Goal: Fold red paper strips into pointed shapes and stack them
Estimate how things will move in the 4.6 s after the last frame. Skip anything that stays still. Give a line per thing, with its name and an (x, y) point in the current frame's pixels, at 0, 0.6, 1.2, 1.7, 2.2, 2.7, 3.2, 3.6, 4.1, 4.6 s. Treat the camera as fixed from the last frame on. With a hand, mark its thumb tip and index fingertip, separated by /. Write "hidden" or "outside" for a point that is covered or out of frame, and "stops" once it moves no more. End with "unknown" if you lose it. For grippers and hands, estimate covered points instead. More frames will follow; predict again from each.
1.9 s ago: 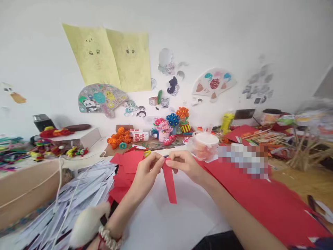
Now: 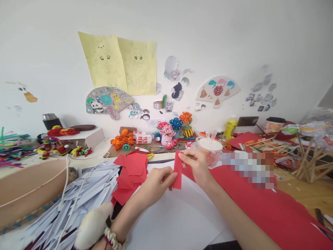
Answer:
folded red paper strip: (178, 171) (172, 177) (171, 190) (173, 190) (176, 176) (169, 181) (176, 174) (178, 170) (177, 163) (169, 182)
left hand: (176, 173)/(170, 187) (171, 164)/(170, 174) (172, 164)/(169, 176) (172, 164)/(169, 177) (174, 172)/(170, 182) (173, 166)/(167, 179) (176, 169)/(169, 182) (175, 178)/(169, 188) (177, 186)/(167, 198) (172, 169)/(166, 180)
right hand: (179, 154)/(184, 162) (172, 160)/(177, 168) (169, 168)/(172, 175) (170, 168)/(172, 175) (175, 159)/(177, 164) (171, 163)/(175, 170) (177, 157)/(178, 162) (179, 154)/(180, 159) (181, 150)/(182, 156) (169, 163)/(169, 169)

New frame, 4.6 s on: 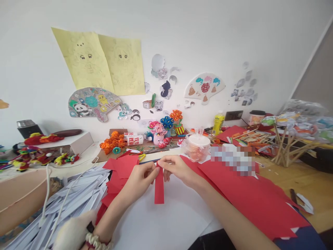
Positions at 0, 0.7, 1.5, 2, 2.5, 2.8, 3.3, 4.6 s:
folded red paper strip: (159, 183) (169, 167) (161, 169) (157, 165) (155, 166) (154, 164) (160, 175) (163, 177)
left hand: (162, 169)/(156, 181) (167, 175)/(158, 190) (159, 165)/(157, 172) (158, 163)/(153, 171) (153, 159)/(149, 165) (154, 158)/(152, 160) (154, 167)/(157, 163) (156, 165)/(158, 164)
right hand: (158, 163)/(159, 169) (171, 151)/(172, 153) (159, 162)/(158, 158) (156, 174)/(159, 178) (155, 171)/(157, 178) (158, 163)/(156, 177) (156, 168)/(152, 170) (158, 165)/(158, 172)

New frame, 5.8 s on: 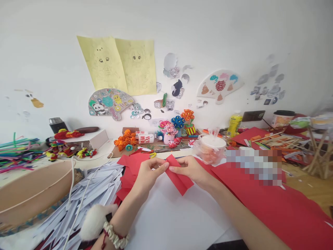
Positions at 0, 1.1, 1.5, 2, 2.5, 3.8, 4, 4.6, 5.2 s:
folded red paper strip: (179, 175) (179, 175) (179, 174) (180, 175) (180, 174) (164, 149) (175, 153) stops
left hand: (172, 163)/(169, 167) (169, 163)/(169, 168) (172, 163)/(169, 169) (168, 161)/(168, 171) (172, 165)/(168, 175) (159, 153)/(155, 159) (169, 159)/(163, 166) (166, 157)/(169, 169) (168, 158)/(167, 167)
right hand: (170, 169)/(168, 170) (169, 167)/(169, 172) (170, 168)/(169, 170) (170, 170)/(171, 174) (171, 168)/(169, 171) (173, 158)/(176, 148) (170, 161)/(169, 166) (173, 160)/(174, 170) (171, 169)/(171, 167)

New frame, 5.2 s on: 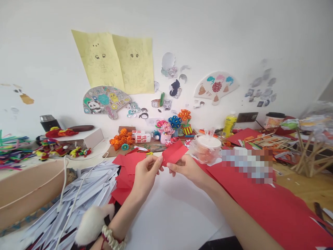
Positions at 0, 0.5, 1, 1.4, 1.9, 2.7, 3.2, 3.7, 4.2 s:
left hand: (164, 157)/(163, 167) (169, 164)/(168, 169) (166, 159)/(164, 166) (166, 161)/(164, 169) (167, 161)/(165, 171) (169, 166)/(167, 176) (167, 162)/(163, 176) (165, 161)/(162, 175) (165, 159)/(161, 173)
right hand: (168, 168)/(167, 167) (169, 166)/(167, 169) (167, 165)/(166, 165) (166, 162)/(168, 169) (168, 162)/(167, 166) (169, 163)/(169, 166) (169, 165)/(169, 168) (169, 166)/(169, 169) (170, 162)/(171, 172)

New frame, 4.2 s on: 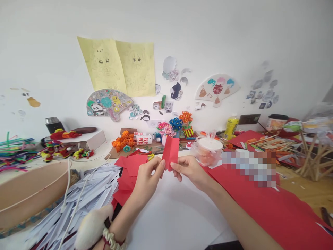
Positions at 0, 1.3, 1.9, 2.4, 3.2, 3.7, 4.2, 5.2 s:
folded red paper strip: (171, 153) (170, 175) (170, 174) (171, 175) (171, 177) (172, 179) stops
left hand: (166, 161)/(163, 175) (166, 164)/(165, 162) (164, 165)/(169, 159) (169, 163)/(166, 163) (170, 166)/(164, 170) (168, 163)/(167, 166) (170, 164)/(167, 168) (168, 166)/(164, 176)
right hand: (171, 164)/(173, 174) (170, 164)/(167, 169) (169, 165)/(168, 167) (169, 167)/(179, 174) (167, 171)/(165, 172) (169, 172)/(168, 173) (167, 174)/(164, 171) (169, 171)/(166, 171)

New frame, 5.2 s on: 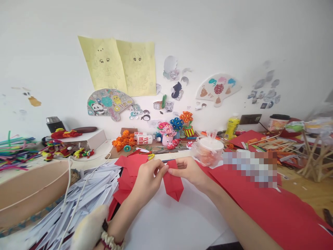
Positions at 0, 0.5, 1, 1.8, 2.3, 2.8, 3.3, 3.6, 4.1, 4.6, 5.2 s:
folded red paper strip: (173, 181) (171, 183) (174, 176) (165, 149) (170, 153) (171, 154) (168, 152) (176, 151) (173, 153) stops
left hand: (168, 166)/(164, 176) (166, 165)/(160, 178) (166, 166)/(163, 175) (163, 157)/(159, 160) (172, 167)/(169, 170) (160, 167)/(169, 170) (165, 163)/(169, 159) (165, 160)/(166, 158) (170, 162)/(167, 168) (169, 164)/(163, 173) (171, 167)/(168, 177)
right hand: (169, 171)/(167, 171) (168, 173)/(165, 172) (169, 169)/(167, 168) (171, 157)/(170, 163) (172, 159)/(171, 163) (172, 161)/(173, 165) (170, 163)/(170, 161) (170, 164)/(168, 157) (169, 165)/(165, 164) (169, 166)/(166, 167) (171, 165)/(171, 169)

